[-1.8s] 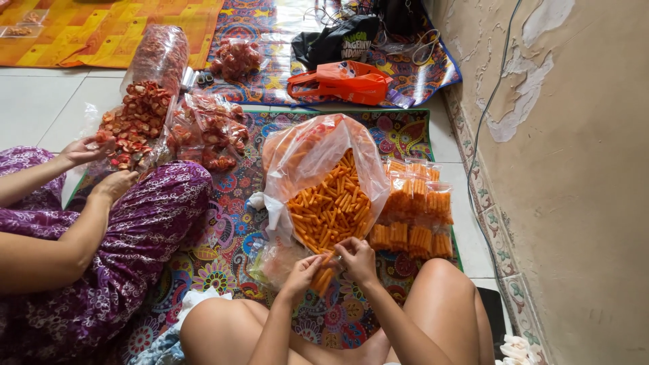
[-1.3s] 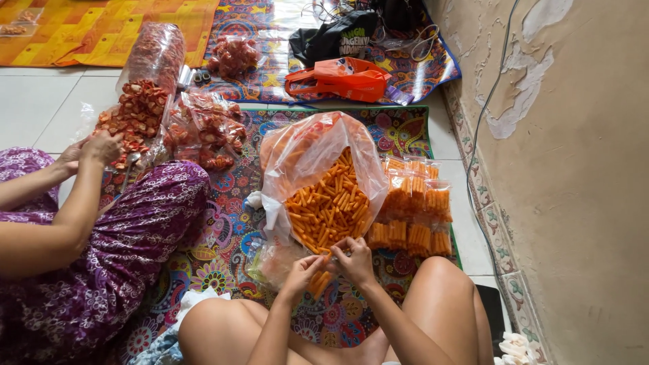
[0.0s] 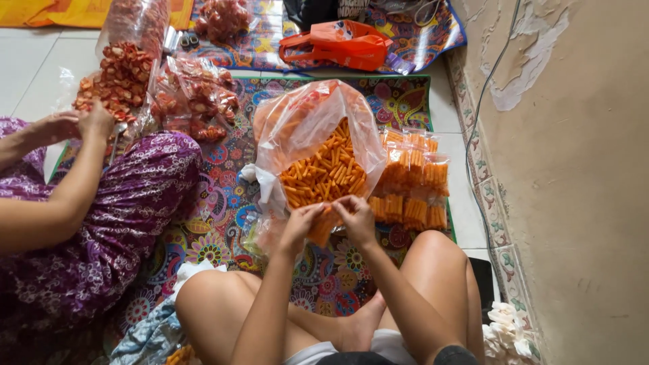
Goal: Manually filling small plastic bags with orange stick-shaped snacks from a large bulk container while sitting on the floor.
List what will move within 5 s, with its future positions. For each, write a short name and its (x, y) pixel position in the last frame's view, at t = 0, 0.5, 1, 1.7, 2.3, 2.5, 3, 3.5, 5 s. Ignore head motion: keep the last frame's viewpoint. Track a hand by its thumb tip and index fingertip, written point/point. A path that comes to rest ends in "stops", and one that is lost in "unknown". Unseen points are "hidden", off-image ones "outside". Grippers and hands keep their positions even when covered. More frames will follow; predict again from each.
small clear plastic snack bag: (322, 225) (315, 246) (319, 243) (323, 251) (322, 248) (322, 247) (322, 248) (324, 250) (320, 243)
left hand: (327, 207)/(331, 206) (307, 225)/(314, 222) (319, 233)/(321, 231) (310, 222)/(333, 228) (310, 214)/(341, 224) (312, 215)/(339, 223) (318, 219)/(341, 228) (320, 224)/(334, 234) (307, 214)/(333, 221)
right hand: (331, 205)/(332, 205) (316, 232)/(317, 227) (332, 230)/(330, 224) (329, 234)/(324, 234) (331, 197)/(330, 184) (333, 191)/(332, 188) (333, 213)/(332, 197) (327, 225)/(327, 221) (336, 194)/(337, 192)

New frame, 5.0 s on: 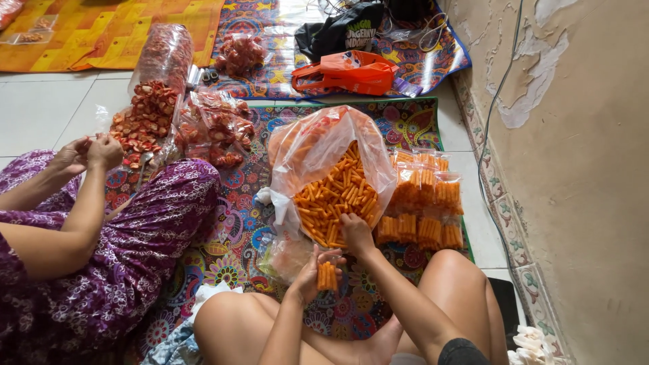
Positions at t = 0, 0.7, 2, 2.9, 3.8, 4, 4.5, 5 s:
small clear plastic snack bag: (328, 274) (332, 279) (334, 273) (331, 267) (342, 246) (392, 220) (410, 218) (406, 216)
left hand: (314, 244)/(340, 251) (327, 251)/(346, 261) (326, 251)/(343, 261) (333, 259)/(339, 257) (316, 251)/(320, 249) (296, 249)/(295, 246) (303, 270)/(291, 263) (294, 265)/(291, 263)
right hand: (343, 224)/(343, 222) (340, 251)/(340, 249) (337, 265)/(332, 261) (338, 253)/(338, 254) (353, 230)/(349, 231) (404, 201)/(399, 203) (411, 219)/(430, 196) (405, 214)/(416, 198)

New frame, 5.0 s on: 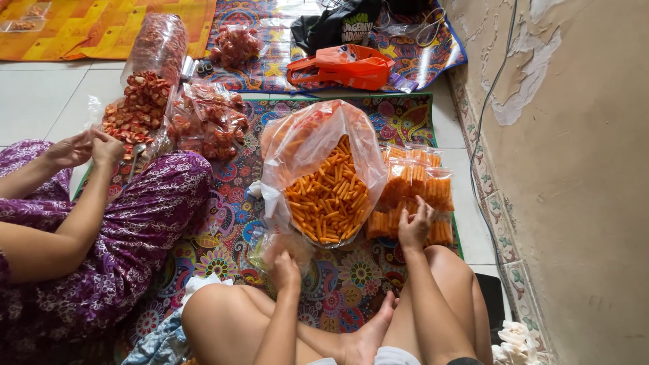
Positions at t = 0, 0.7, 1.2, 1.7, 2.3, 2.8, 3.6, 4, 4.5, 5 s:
small clear plastic snack bag: hidden (307, 260) (320, 269) (339, 256) (311, 268) (323, 255) (320, 271) (320, 269) (325, 274) (318, 266)
left hand: (292, 260)/(289, 258) (300, 248)/(302, 246) (322, 253)/(321, 263) (292, 249)/(274, 238) (304, 248)/(303, 249) (311, 253)/(308, 249) (317, 264)/(320, 262) (315, 263)/(318, 271) (325, 276)/(325, 284) (304, 264)/(301, 267)
right hand: (404, 210)/(416, 194) (313, 260)/(317, 236) (327, 244)/(322, 251) (331, 244)/(332, 246) (318, 262)/(321, 261) (334, 244)/(332, 243) (321, 264)/(325, 264) (324, 261)/(326, 261) (326, 265)/(330, 265) (330, 258)/(334, 257)

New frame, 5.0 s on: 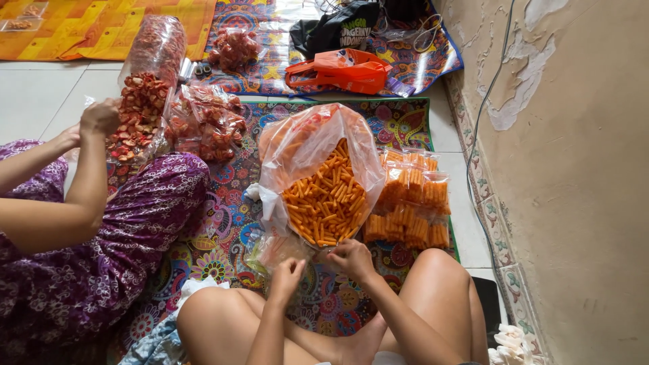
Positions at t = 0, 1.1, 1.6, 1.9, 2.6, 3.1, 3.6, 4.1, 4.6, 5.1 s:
small clear plastic snack bag: (315, 266) (322, 264) (321, 264) (322, 265) (324, 275) (323, 275) (319, 273) (323, 268) (327, 255) (323, 270)
left hand: (301, 264)/(299, 266) (318, 240)/(335, 241) (315, 236)/(334, 240) (318, 240)/(333, 241) (328, 250)/(338, 253) (327, 251)/(337, 255) (320, 247)/(331, 250) (323, 259)/(330, 250) (319, 249)/(327, 245) (312, 244)/(334, 246)
right hand: (328, 258)/(332, 256) (345, 214)/(354, 185) (353, 202)/(355, 201) (338, 211)/(341, 211) (333, 251)/(337, 254) (332, 251)/(332, 252) (322, 264)/(320, 253) (327, 252)/(325, 247) (337, 240)/(332, 236) (330, 243)/(325, 241)

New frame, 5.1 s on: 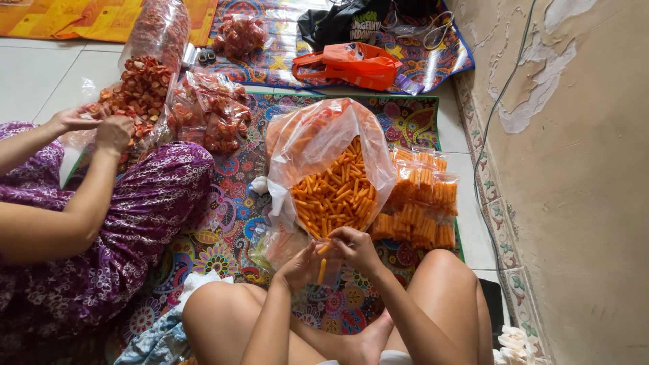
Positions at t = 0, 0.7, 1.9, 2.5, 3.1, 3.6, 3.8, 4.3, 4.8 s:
small clear plastic snack bag: (326, 266) (328, 265) (319, 258) (325, 252) (326, 262) (322, 266) (322, 265) stops
left hand: (315, 238)/(336, 241) (316, 238)/(339, 240) (312, 235)/(331, 239) (321, 243)/(329, 243) (319, 240)/(334, 242) (324, 250)/(333, 251) (325, 243)/(335, 242) (319, 235)/(332, 236) (319, 236)/(331, 237)
right hand: (334, 239)/(328, 237) (333, 239)/(327, 237) (326, 233)/(329, 230) (335, 242)/(333, 241) (336, 246)/(336, 253) (327, 256)/(330, 261) (331, 247)/(330, 244) (362, 209)/(371, 201) (363, 212)/(370, 200)

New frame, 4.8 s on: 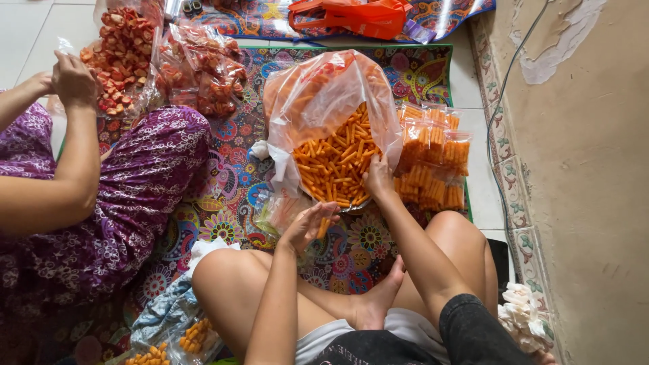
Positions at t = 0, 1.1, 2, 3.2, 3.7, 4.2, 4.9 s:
right hand: (366, 174)/(373, 161) (360, 182)/(358, 176) (333, 211)/(331, 208) (342, 189)/(341, 184) (349, 179)/(346, 173) (335, 210)/(333, 203) (325, 209)/(324, 213)

